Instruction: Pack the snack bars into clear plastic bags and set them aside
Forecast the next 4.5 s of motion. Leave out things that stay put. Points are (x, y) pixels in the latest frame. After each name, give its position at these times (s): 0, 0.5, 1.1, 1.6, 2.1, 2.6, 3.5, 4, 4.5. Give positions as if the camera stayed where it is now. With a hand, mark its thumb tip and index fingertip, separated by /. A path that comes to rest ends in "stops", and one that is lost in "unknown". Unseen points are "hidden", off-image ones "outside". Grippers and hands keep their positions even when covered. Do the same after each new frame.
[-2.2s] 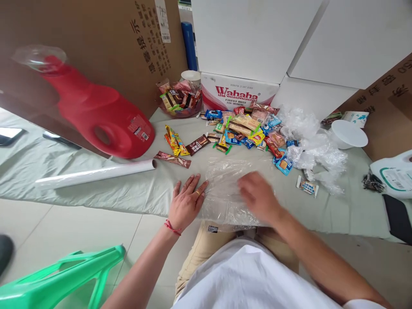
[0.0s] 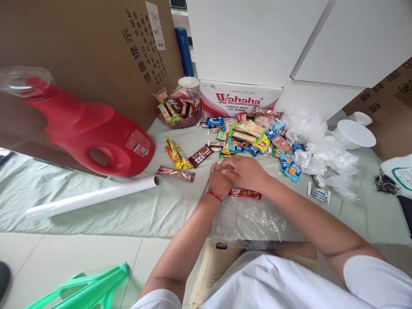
long brown snack bar: (176, 174) (201, 164) (260, 171) (269, 172) stops
translucent pink bowl: (180, 110) (180, 110) (180, 110) (180, 110) (180, 110) (180, 110) (180, 135) (188, 138) (200, 143)
green-edged wafer packet: (250, 129) (250, 129) (250, 129) (252, 127) (240, 153) (244, 151) (246, 163) stops
left hand: (227, 171)/(230, 164) (230, 172)/(234, 164) (229, 169)/(234, 163) (230, 171)/(236, 165) (231, 171)/(236, 163) (232, 171)/(236, 163) (233, 171)/(236, 164) (238, 168)/(236, 162) (233, 169)/(236, 162)
right hand: (222, 176)/(222, 174) (213, 171)/(211, 166) (268, 180)/(267, 176) (247, 149)/(240, 143) (248, 158)/(240, 141) (249, 161)/(251, 148) (203, 146)/(200, 148) unknown

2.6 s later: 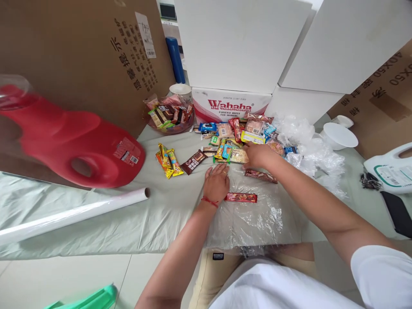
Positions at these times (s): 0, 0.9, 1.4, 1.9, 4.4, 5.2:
translucent pink bowl: (171, 118) (171, 141) (180, 144) (194, 149) (346, 112) (346, 112)
green-edged wafer packet: (238, 155) (240, 167) stops
right hand: (244, 165)/(245, 152) (196, 152)/(193, 154) unknown

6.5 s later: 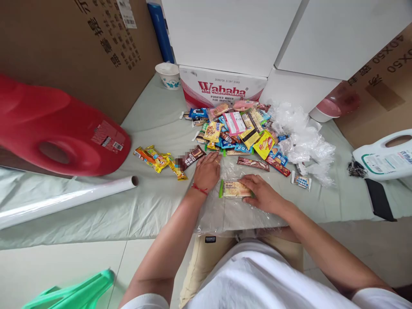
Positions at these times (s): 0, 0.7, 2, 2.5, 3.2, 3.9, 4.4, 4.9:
green-edged wafer packet: (236, 189) (235, 191) (235, 191) (235, 191) (238, 189) (233, 188) (235, 188) (240, 203)
green-edged wafer packet with brown stripe: hidden (233, 147) (238, 167) (232, 185) (239, 184) (233, 184) (235, 185) (240, 200)
left hand: (219, 164)/(223, 155) (220, 165)/(223, 155) (221, 164)/(224, 156) (220, 165)/(224, 156) (219, 165)/(223, 156) (213, 164)/(222, 154) (213, 170)/(220, 166) (197, 193)/(204, 188)
right hand: (245, 199)/(239, 184) (240, 155)/(236, 147) (239, 175)/(238, 162) (238, 192)/(229, 177) (242, 196)/(233, 178) (241, 199)/(234, 182) (257, 219)/(252, 219) (262, 214)/(257, 215)

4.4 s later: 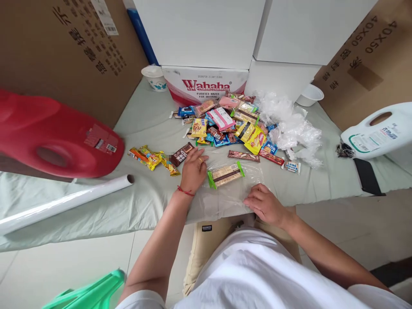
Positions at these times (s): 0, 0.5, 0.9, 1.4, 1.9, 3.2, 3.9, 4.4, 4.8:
clear plastic sheet: (229, 187) (229, 184) (230, 186) (234, 181) (231, 180) (220, 187) (229, 187) (230, 185) (244, 182)
long brown snack bar: (244, 156) (244, 156) (236, 162) (237, 161) (249, 153) (260, 154) stops
green-edged wafer packet: (227, 178) (229, 189) (229, 188) (229, 186) (228, 186) (218, 188) (221, 187) (221, 187) (229, 185)
green-edged wafer packet with brown stripe: (226, 175) (229, 186) (229, 186) (229, 183) (228, 184) (218, 186) (221, 185) (221, 185) (229, 183)
left hand: (203, 163)/(210, 159) (189, 185)/(196, 180) (194, 197)/(190, 190) (211, 183)/(210, 180) (207, 181)/(195, 169) (199, 187)/(193, 186) (202, 180)/(202, 181) (200, 186)/(193, 186) (218, 183)/(220, 187)
right hand: (248, 203)/(243, 204) (248, 195)/(245, 198) (231, 169)/(232, 172) (234, 162)/(232, 164) (251, 157)/(250, 155) (220, 193)/(211, 188) (228, 193)/(217, 186) (229, 195)/(215, 192) (227, 197)/(214, 192)

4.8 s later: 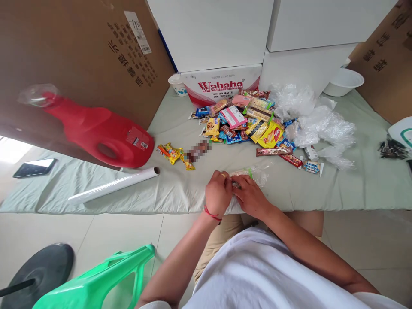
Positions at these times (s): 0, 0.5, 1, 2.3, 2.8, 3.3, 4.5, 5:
clear plastic sheet: (246, 179) (244, 180) (243, 179) (238, 179) (227, 175) (233, 177) (380, 98) (331, 95)
green-edged wafer packet: (238, 181) (237, 181) (237, 180) (237, 181) (226, 176) (234, 179) (379, 101) (331, 95)
green-edged wafer packet with brown stripe: (238, 179) (237, 179) (237, 179) (237, 179) (226, 175) (233, 177) (380, 97) (331, 94)
left hand: (226, 179)/(228, 182) (234, 184)/(236, 183) (235, 183)/(236, 181) (234, 186)/(239, 178) (235, 190)/(241, 182) (208, 187)/(211, 183) (211, 191)/(214, 188) unknown
right hand: (236, 193)/(222, 187) (263, 165)/(262, 159) (262, 187)/(260, 180) (262, 177)/(257, 178) (233, 177)/(229, 177) (228, 195)/(226, 175) (396, 101)/(398, 95) (342, 85)/(346, 89)

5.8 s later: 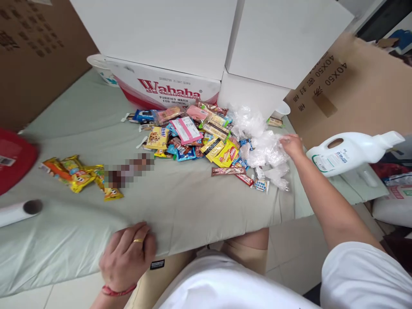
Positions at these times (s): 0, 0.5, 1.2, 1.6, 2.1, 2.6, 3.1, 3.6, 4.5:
clear plastic sheet: (278, 151) (213, 206) (196, 224) (203, 225) (202, 220) (201, 208) (207, 210) (202, 208) (191, 211)
left hand: (149, 231)/(152, 229) (165, 226)/(176, 227) (178, 218)/(178, 222) (191, 233)/(189, 228) (178, 219)/(173, 213) (220, 231)/(218, 228) (163, 214)/(159, 219) (160, 222)/(164, 221) (143, 220)/(147, 219)
right hand: (282, 140)/(282, 140) (216, 201)/(213, 197) (225, 229)/(218, 228) (203, 227)/(206, 225) (234, 207)/(236, 204) (224, 212)/(226, 213) (240, 217)/(242, 216) (229, 224)/(226, 222) (222, 234)/(217, 233)

